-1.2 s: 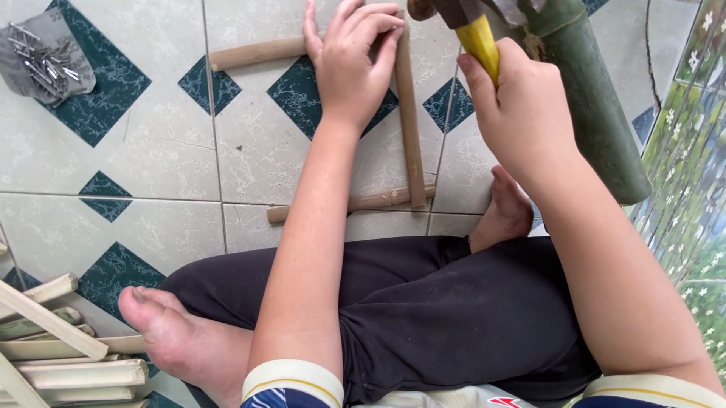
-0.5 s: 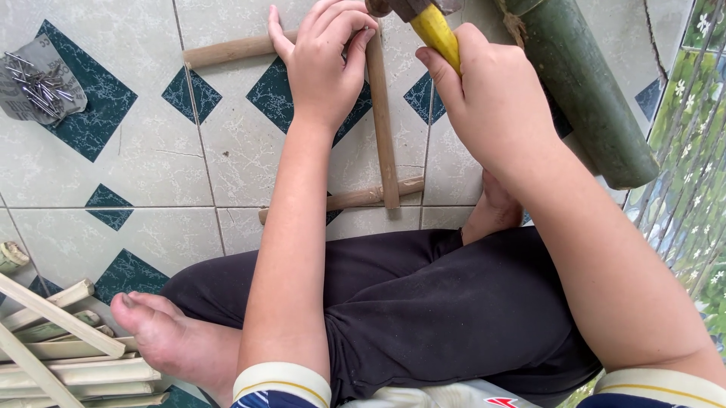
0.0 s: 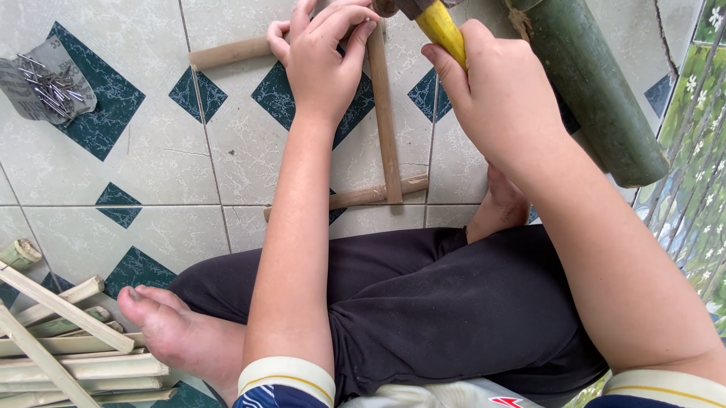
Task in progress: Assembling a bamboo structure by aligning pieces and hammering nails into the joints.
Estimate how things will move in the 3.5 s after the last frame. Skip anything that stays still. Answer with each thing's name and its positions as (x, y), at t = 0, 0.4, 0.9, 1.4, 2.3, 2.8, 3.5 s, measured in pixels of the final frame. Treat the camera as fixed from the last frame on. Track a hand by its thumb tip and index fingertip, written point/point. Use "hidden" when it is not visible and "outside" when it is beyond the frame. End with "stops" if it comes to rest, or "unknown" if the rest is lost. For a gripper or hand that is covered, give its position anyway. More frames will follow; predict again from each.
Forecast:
hammer with yellow handle: (438, 23) (442, 19) (440, 23) (438, 24) (420, 39) (425, 41) (420, 51)
left hand: (363, 18)/(374, 26) (360, 16)/(373, 22) (362, 24)/(376, 30) (370, 23)/(378, 26) (368, 28)/(363, 34) stops
right hand: (432, 49)/(467, 69) (435, 45)/(475, 69) (432, 49)/(470, 67) (432, 49)/(470, 68) (417, 63)/(452, 72) (417, 68)/(453, 81) (415, 75)/(446, 80)

